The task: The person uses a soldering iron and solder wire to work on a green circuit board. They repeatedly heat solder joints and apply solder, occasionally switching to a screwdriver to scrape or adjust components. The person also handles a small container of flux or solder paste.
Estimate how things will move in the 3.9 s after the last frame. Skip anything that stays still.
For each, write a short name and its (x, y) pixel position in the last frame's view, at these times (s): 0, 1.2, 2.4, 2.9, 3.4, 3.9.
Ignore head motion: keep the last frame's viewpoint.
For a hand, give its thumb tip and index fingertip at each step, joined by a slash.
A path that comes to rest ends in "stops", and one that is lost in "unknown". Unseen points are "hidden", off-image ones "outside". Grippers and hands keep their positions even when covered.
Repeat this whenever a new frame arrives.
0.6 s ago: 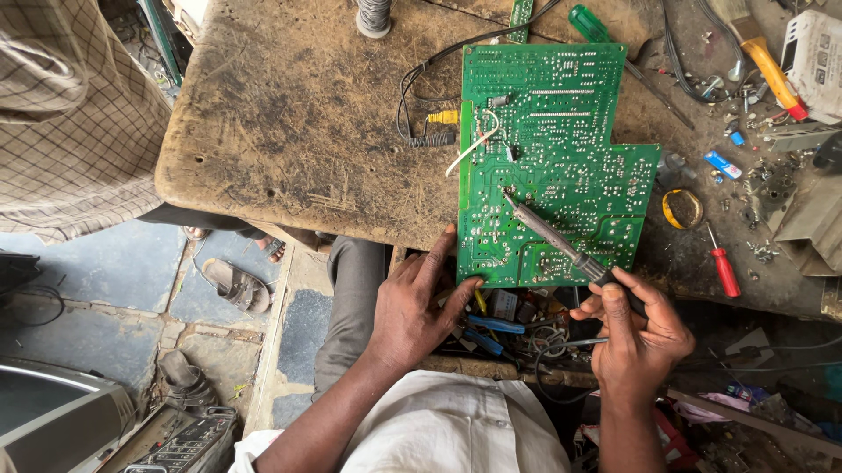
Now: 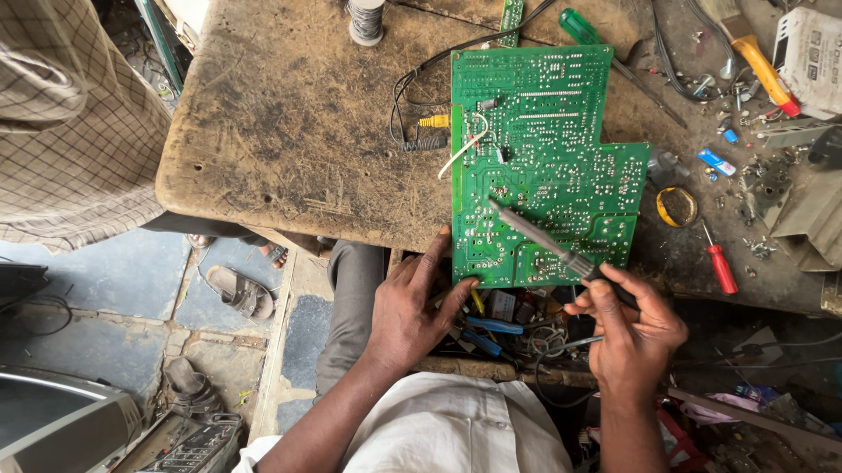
soldering iron with black handle: (567, 256) (721, 308) (581, 251) (578, 251) (577, 253) (630, 263)
right hand: (599, 285)/(605, 268) (747, 355)/(759, 345) (624, 276)/(626, 264) (620, 279)/(623, 266) (620, 282)/(620, 268) (681, 303)/(672, 296)

